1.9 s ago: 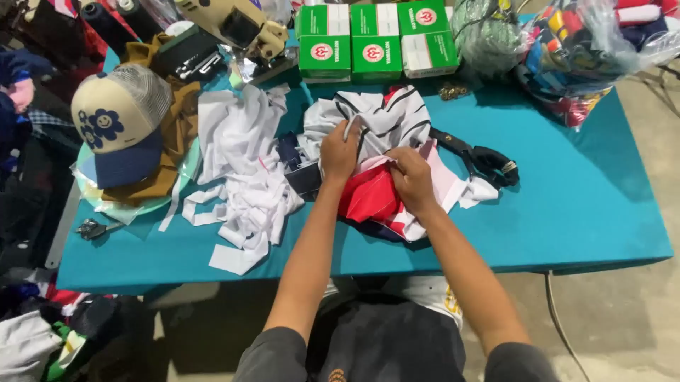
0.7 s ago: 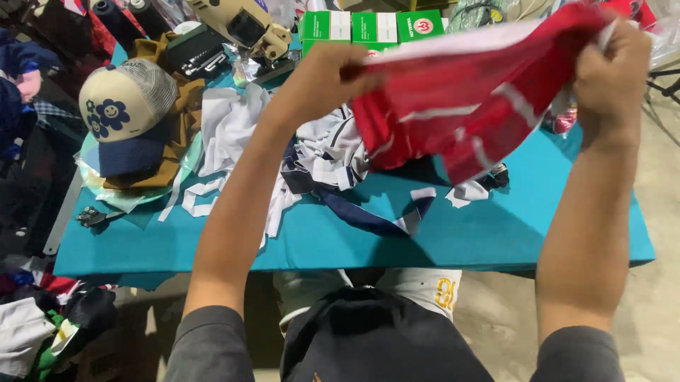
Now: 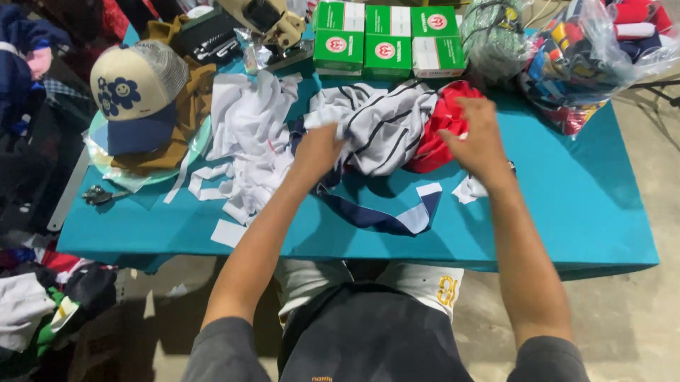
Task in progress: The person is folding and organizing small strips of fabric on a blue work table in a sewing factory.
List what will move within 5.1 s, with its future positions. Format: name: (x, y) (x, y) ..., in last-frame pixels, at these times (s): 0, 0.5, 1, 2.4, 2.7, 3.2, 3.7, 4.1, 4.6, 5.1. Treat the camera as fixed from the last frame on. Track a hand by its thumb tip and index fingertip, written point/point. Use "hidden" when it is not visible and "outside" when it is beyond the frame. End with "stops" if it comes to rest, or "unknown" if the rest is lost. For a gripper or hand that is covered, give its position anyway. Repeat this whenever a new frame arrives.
red and white fabric piece: (444, 125) (459, 91) stops
white fabric with black stripes: (372, 125) (381, 85) (369, 103) (366, 110) stops
navy and pale blue fabric strip: (377, 218) (370, 187) (371, 146) (382, 118) (405, 125) (407, 133) (422, 118) (393, 60) (371, 92) (393, 137)
left hand: (339, 140)/(335, 131) (378, 8)/outside (354, 134)/(349, 128) (379, 133)/(380, 109) (367, 117)/(375, 110) (340, 56)/(351, 9) (374, 89)/(389, 84) (283, 3)/(292, 32) (307, 39)/(303, 42) (390, 122)/(383, 107)
right hand: (440, 129)/(455, 94) (369, 203)/(365, 181) (392, 158)/(389, 130) (388, 135)/(394, 118) (444, 122)/(436, 127) (424, 125)/(432, 132) (442, 129)/(456, 127) (481, 100)/(494, 111) (427, 123)/(441, 130) (387, 139)/(391, 123)

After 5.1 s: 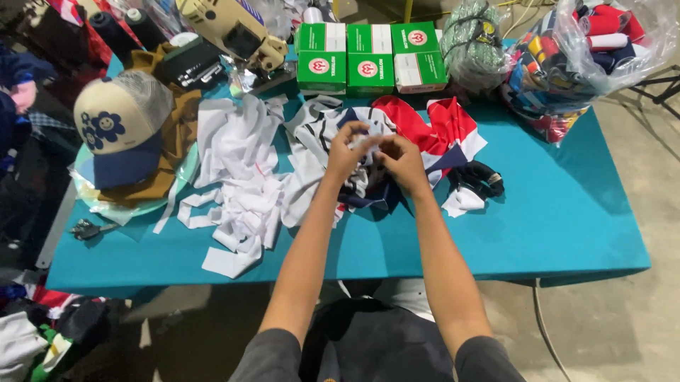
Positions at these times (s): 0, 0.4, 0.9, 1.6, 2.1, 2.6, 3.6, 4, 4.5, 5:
left hand: (375, 139)/(367, 124) (373, 153)/(372, 129) (364, 147)/(376, 132) (380, 146)/(377, 133) (379, 148)/(378, 138) (369, 149)/(378, 144) (372, 141)/(370, 135) (378, 141)/(370, 141) (377, 146)/(376, 142) (376, 147)/(377, 136)
right hand: (374, 155)/(376, 140) (384, 152)/(381, 141) (382, 148)/(390, 134) (383, 145)/(392, 133) (379, 151)/(385, 138) (382, 152)/(384, 143) (379, 152)/(390, 135) (380, 150)/(383, 145) (385, 146)/(389, 145) (380, 150)/(384, 141)

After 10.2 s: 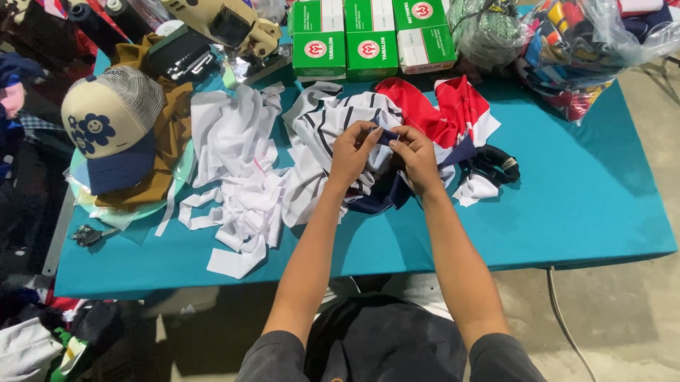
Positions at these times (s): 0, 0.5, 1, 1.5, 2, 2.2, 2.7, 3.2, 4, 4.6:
navy and pale blue fabric strip: (386, 141) (383, 142) (384, 138) (384, 137) (383, 140) (384, 138) (387, 139) (338, 142) (350, 123) (344, 133)
left hand: (378, 130)/(380, 131) (374, 136)/(379, 128) (381, 138)/(381, 128) (379, 137)/(380, 129) (373, 138)/(384, 131) (386, 140)/(385, 126) (382, 125)/(380, 120) (267, 39)/(264, 38) (277, 19)/(276, 22) (234, 34)/(232, 33)
right hand: (388, 141)/(388, 131) (395, 139)/(388, 130) (394, 137)/(392, 125) (389, 141)/(389, 132) (397, 138)/(394, 133) (392, 140)/(395, 129) (380, 158)/(383, 160) (420, 185)/(400, 180) (402, 197)/(399, 203) (457, 195)/(451, 200)

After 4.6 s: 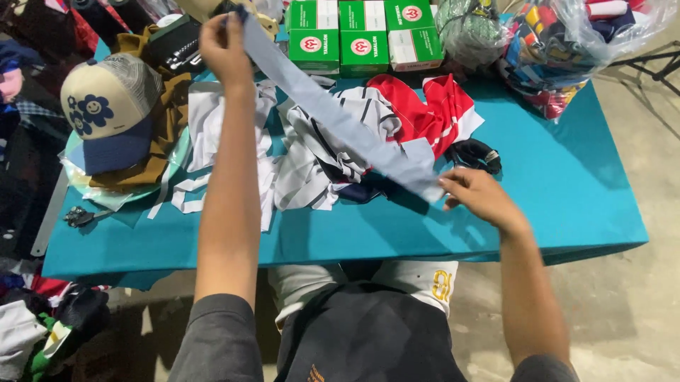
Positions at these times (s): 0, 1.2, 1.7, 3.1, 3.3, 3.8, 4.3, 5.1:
navy and pale blue fabric strip: (338, 119) (379, 135) (377, 137) (379, 136) stops
left hand: (236, 23)/(235, 22) (374, 129)/(376, 122) (375, 128)/(380, 126) (367, 129)/(376, 121) (380, 133)/(379, 119) (374, 129)/(374, 125) (375, 124)/(374, 124) (373, 130)/(374, 115)
right hand: (443, 179)/(437, 185) (382, 132)/(381, 122) (383, 132)/(382, 126) (380, 136)/(384, 128) (384, 132)/(389, 122) (380, 132)/(382, 127) stops

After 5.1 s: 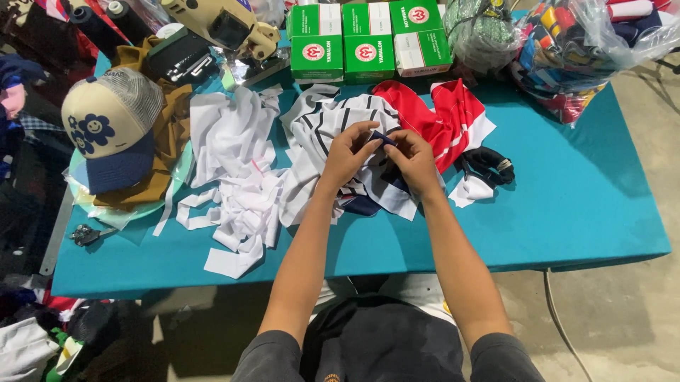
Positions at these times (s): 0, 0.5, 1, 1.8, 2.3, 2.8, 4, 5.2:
navy and pale blue fabric strip: (382, 142) (382, 143) (379, 147) (398, 120) (368, 111) (360, 105) (385, 131) (383, 134)
left hand: (378, 141)/(378, 126) (375, 131)/(373, 140) (376, 135)/(374, 133) (400, 69)/(393, 71) (257, 34)/(258, 40) (346, 77)/(343, 79) (376, 131)/(380, 124) (378, 127)/(377, 131)
right hand: (384, 146)/(387, 137) (382, 146)/(386, 138) (378, 151)/(384, 137) (388, 144)/(386, 139) (451, 170)/(448, 182) (411, 129)/(418, 117) (387, 132)/(389, 122) (383, 133)/(384, 126)

